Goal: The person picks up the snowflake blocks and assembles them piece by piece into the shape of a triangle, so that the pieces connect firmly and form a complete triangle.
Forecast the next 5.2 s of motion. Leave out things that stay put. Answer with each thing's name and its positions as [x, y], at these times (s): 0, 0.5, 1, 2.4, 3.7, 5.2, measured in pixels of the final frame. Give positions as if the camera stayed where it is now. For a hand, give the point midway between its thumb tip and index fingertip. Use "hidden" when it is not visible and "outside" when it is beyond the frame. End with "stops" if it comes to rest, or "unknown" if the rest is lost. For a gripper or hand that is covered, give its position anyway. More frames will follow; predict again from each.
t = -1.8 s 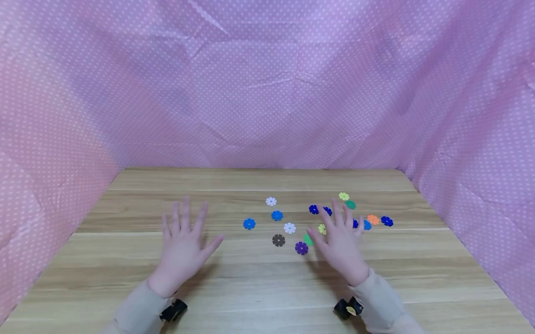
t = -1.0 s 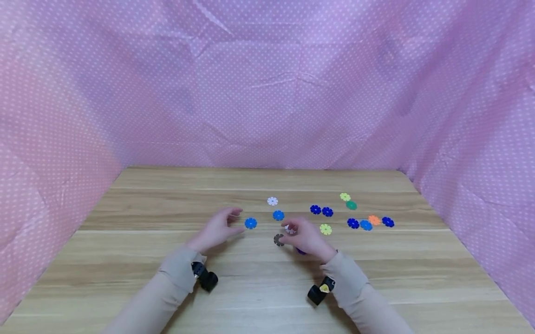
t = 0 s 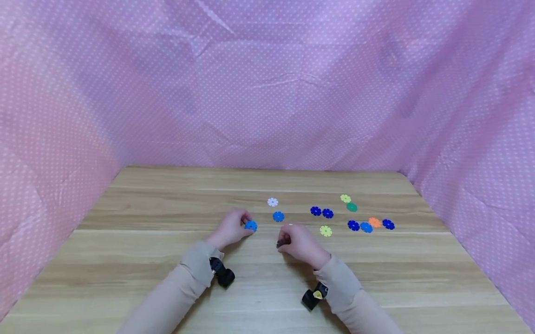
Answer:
light blue snowflake block: [251, 225] [255, 225] [267, 230] [264, 239] [256, 231] [257, 233]
brown snowflake block: [282, 242] [282, 235] [279, 232] [274, 241] [267, 231] [268, 234]
left hand: [250, 229] [254, 228] [265, 234] [267, 245] [263, 237] [264, 238]
right hand: [276, 248] [280, 238] [276, 232] [269, 240] [305, 233] [305, 239]

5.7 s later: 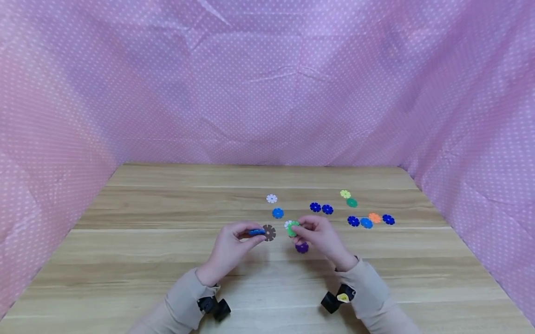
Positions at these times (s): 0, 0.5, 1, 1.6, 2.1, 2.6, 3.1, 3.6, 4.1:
light blue snowflake block: [257, 232] [257, 231] [256, 230] [255, 229] [253, 224] [248, 230] stops
brown snowflake block: [269, 233] [269, 231] [267, 231] [267, 231] [265, 228] [259, 231] stops
light green snowflake block: [293, 229] [283, 230] [280, 229] [278, 228] [275, 227] [270, 229] stops
right hand: [291, 231] [280, 232] [278, 234] [276, 234] [274, 233] [268, 234] [291, 225] [294, 237] [294, 247]

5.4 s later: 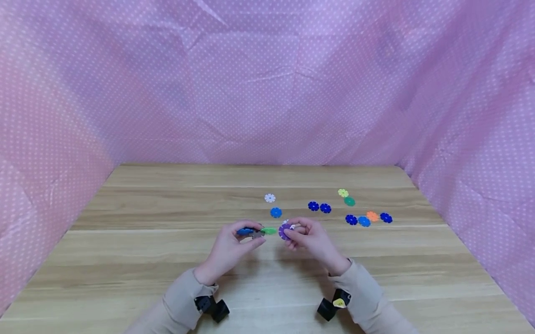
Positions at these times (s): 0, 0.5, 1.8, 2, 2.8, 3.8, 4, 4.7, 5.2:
right hand: [282, 232] [280, 234] [278, 239] [278, 238] [277, 232] [317, 219] [319, 222] [317, 234] [308, 236]

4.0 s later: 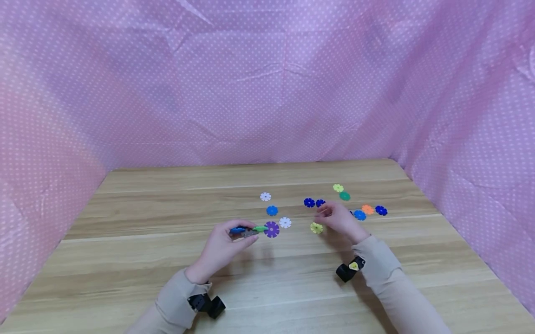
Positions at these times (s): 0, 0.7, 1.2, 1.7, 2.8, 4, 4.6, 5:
yellow snowflake block: [316, 227] [316, 224] [307, 224] [294, 228] [283, 224] [283, 229] stops
right hand: [314, 218] [313, 230] [304, 233] [294, 232] [285, 226] [282, 234] stops

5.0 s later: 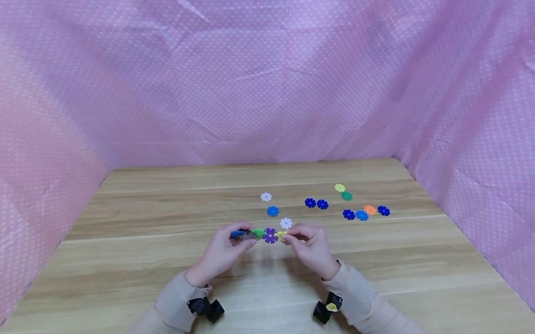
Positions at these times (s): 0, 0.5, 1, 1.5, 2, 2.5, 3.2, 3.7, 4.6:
light blue snowflake block: [237, 234] [233, 228] [240, 201] [236, 195] [233, 191] [235, 192] [241, 197] [237, 198] [237, 197]
brown snowflake block: [248, 236] [245, 230] [246, 209] [241, 205] [234, 202] [234, 203] [240, 206] stops
light green snowflake block: [258, 234] [256, 233] [251, 217] [244, 214] [233, 213] [233, 214] [238, 218] stops
purple snowflake block: [270, 236] [266, 237] [255, 227] [248, 224] [239, 224] [230, 225] hidden hidden [240, 234]
yellow snowflake block: [282, 236] [276, 238] [261, 237] [251, 236] [233, 236] [230, 237] [235, 242] [237, 246] [241, 246]
white snowflake block: [286, 224] [286, 224] [286, 224] [286, 224] [286, 224] [286, 224] [284, 222] [282, 227] [256, 244]
left hand: [254, 238] [248, 227] [245, 221] [248, 224] [237, 221] [229, 219] [239, 224] stops
right hand: [280, 239] [275, 244] [261, 242] [253, 241] [282, 218] [282, 221] [282, 227] [283, 230] [257, 248]

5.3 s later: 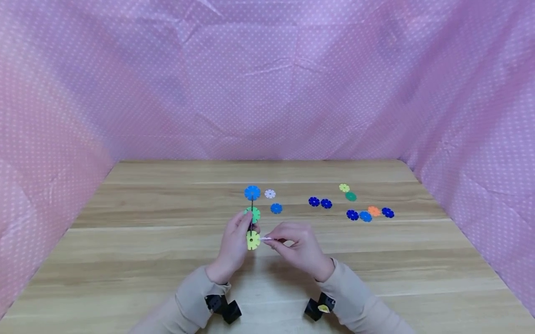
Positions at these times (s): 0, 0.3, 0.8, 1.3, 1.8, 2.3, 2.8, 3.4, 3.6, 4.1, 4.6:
light blue snowflake block: [252, 192] [257, 193] [257, 198] [249, 198] [252, 200] [248, 200] [245, 203] [244, 202] [242, 201] [241, 197] [242, 196]
brown snowflake block: [252, 204] [256, 204] [255, 209] [249, 210] [252, 212] [249, 212] [245, 215] [245, 215] [243, 214] [242, 210] [244, 208]
light green snowflake block: [254, 214] [257, 215] [256, 219] [251, 221] [253, 223] [250, 223] [247, 225] [246, 225] [246, 224] [245, 220] [246, 218]
purple snowflake block: [252, 227] [253, 227] [252, 232] [249, 234] [251, 236] [248, 236] [245, 237] [245, 237] [244, 236] [243, 233] [245, 231]
yellow snowflake block: [252, 240] [253, 240] [253, 245] [251, 247] [254, 249] [250, 249] [247, 250] [247, 250] [246, 249] [247, 245] [248, 243]
white snowflake block: [267, 238] [266, 239] [264, 245] [264, 244] [267, 246] [264, 246] [261, 248] [261, 248] [259, 246] [259, 242] [261, 239]
dark blue snowflake block: [353, 215] [353, 215] [353, 215] [353, 215] [353, 215] [353, 215] [353, 215] [353, 214] [356, 211] [331, 212] [304, 225]
left hand: [252, 220] [253, 219] [251, 225] [248, 227] [251, 230] [248, 229] [244, 231] [245, 230] [243, 229] [242, 225] [244, 223]
right hand: [262, 245] [263, 246] [258, 250] [261, 249] [302, 217] [339, 209] [350, 215] [350, 218] [350, 216] [329, 213] [302, 223]

